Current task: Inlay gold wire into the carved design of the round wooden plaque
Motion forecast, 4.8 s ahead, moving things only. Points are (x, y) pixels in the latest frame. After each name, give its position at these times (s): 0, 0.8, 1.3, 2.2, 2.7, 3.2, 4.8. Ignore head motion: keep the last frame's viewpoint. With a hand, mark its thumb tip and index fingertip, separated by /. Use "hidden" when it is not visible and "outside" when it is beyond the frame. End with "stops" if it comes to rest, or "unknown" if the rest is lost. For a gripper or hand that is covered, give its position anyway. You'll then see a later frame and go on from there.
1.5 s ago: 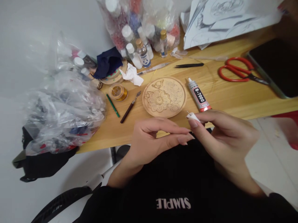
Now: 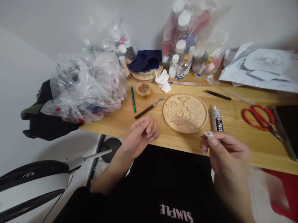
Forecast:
small white glue cap: (209, 134) (208, 135) (209, 136) (204, 138) (203, 137) (199, 177) (225, 157)
left hand: (155, 116)/(148, 134) (166, 118)/(158, 132) (176, 121)/(171, 136) (194, 130)/(187, 146) (195, 130)/(191, 146) (195, 131)/(211, 137) (200, 131)/(195, 150)
right hand: (205, 135)/(204, 136) (204, 136)/(204, 138) (207, 140)/(205, 139) (200, 141)/(201, 139) (199, 141)/(201, 138) (199, 172)/(190, 164) (212, 154)/(210, 150)

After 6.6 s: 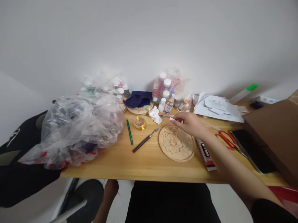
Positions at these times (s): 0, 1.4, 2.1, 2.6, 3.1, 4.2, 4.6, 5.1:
small white glue cap: (172, 119) (190, 119) (219, 123) (202, 119) (183, 118) stops
B-7000 glue tube: (206, 155) (206, 155) (206, 155) (206, 155) (206, 155) (227, 150) (228, 158) (213, 156)
black smartphone: (252, 151) (252, 151) (252, 151) (252, 151) (252, 151) (252, 151) (252, 151) (252, 139)
left hand: (121, 179)/(118, 178) (67, 200)/outside (170, 139)/(173, 141) (169, 142)/(172, 147) (170, 142)/(172, 147) (170, 139)/(172, 140) stops
right hand: (171, 120)/(172, 123) (187, 121)/(188, 123) (220, 125)/(217, 124) (204, 120)/(204, 122) (184, 119)/(185, 122) (234, 146)/(225, 139) (212, 145)/(210, 138) (245, 145)/(247, 139)

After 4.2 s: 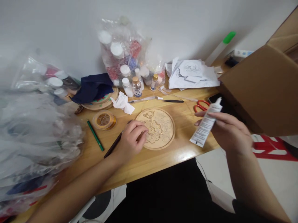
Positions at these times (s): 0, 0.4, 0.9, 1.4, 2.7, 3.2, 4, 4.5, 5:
B-7000 glue tube: (206, 124) (207, 133) (195, 129) stops
black smartphone: (219, 102) (219, 102) (230, 103) (231, 105) (242, 106) (238, 107) (234, 109) stops
left hand: (145, 131)/(148, 132) (143, 131)/(147, 131) (146, 131)/(148, 129) (144, 127)/(145, 126) (143, 125)/(146, 124) (142, 126)/(146, 124) (142, 126)/(145, 125) stops
right hand: (213, 120)/(203, 113) (190, 124)/(188, 117) (222, 110)/(224, 103) (215, 110)/(227, 102) (238, 127)/(242, 120) (240, 126)/(244, 120) (237, 129)/(244, 120) (235, 131)/(243, 120) (235, 133)/(243, 123)

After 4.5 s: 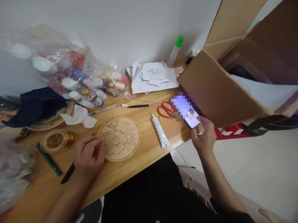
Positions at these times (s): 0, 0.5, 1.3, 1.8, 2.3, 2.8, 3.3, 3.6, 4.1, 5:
left hand: (102, 141)/(104, 141) (102, 142)/(104, 141) (101, 142)/(103, 142) (101, 142)/(104, 141) (100, 142)/(104, 141) (102, 141)/(104, 141) (102, 141)/(104, 141) (101, 141)/(104, 140) (96, 148)/(99, 146) (93, 146)/(95, 142)
right hand: (194, 127)/(198, 117) (194, 129)/(198, 120) (189, 120)/(195, 110) (184, 117)/(190, 106) (182, 117)/(196, 109) (182, 117)/(196, 111) (182, 117)/(195, 111) (183, 116)/(196, 111) (182, 115)/(197, 110) (151, 127)/(154, 113)

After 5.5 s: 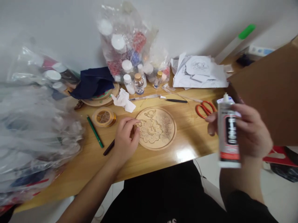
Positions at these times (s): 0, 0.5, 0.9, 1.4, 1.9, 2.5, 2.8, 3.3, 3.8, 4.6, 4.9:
B-7000 glue tube: (229, 133) (189, 99) (191, 93) (194, 95) (195, 94) (192, 95) (189, 95) (184, 97) (182, 100) (176, 106) (173, 109)
thin gold wire strand: hidden hidden hidden hidden hidden (155, 95) (151, 95) (145, 97) stops
left hand: (136, 127)/(140, 122) (136, 125)/(139, 121) (138, 122)/(140, 115) (152, 102)/(151, 101) (146, 100)/(152, 96) (148, 96)/(150, 103) (145, 99)/(150, 95) (139, 108)/(148, 99) (138, 108)/(146, 101) (142, 109)/(146, 101) (142, 109)/(146, 101)
right hand: (234, 120)/(227, 106) (177, 98)/(173, 94) (186, 91)/(176, 102) (191, 91)/(181, 105) (190, 92)/(179, 103) (183, 94)/(176, 104) (179, 96)/(172, 103) (172, 100)/(172, 102) (180, 93)/(169, 104) (183, 91)/(169, 107) (170, 100)/(166, 108)

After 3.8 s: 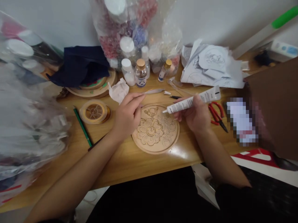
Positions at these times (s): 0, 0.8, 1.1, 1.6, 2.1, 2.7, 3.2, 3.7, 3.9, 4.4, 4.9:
B-7000 glue tube: (193, 101) (185, 108) (179, 111) (181, 116) (177, 117) (177, 117) (177, 117) (177, 118) (178, 118) (179, 119) (182, 115)
left hand: (138, 105)/(148, 97) (142, 106)/(147, 97) stops
right hand: (195, 92)/(176, 104) (199, 91)/(177, 108) (180, 100)/(172, 109) (183, 104)/(179, 113) (173, 109)/(172, 115) (174, 110)/(171, 115) (174, 109)/(171, 114) (173, 110)/(171, 116) (175, 111)/(172, 116) (175, 113)/(171, 117) (179, 107)/(175, 113)

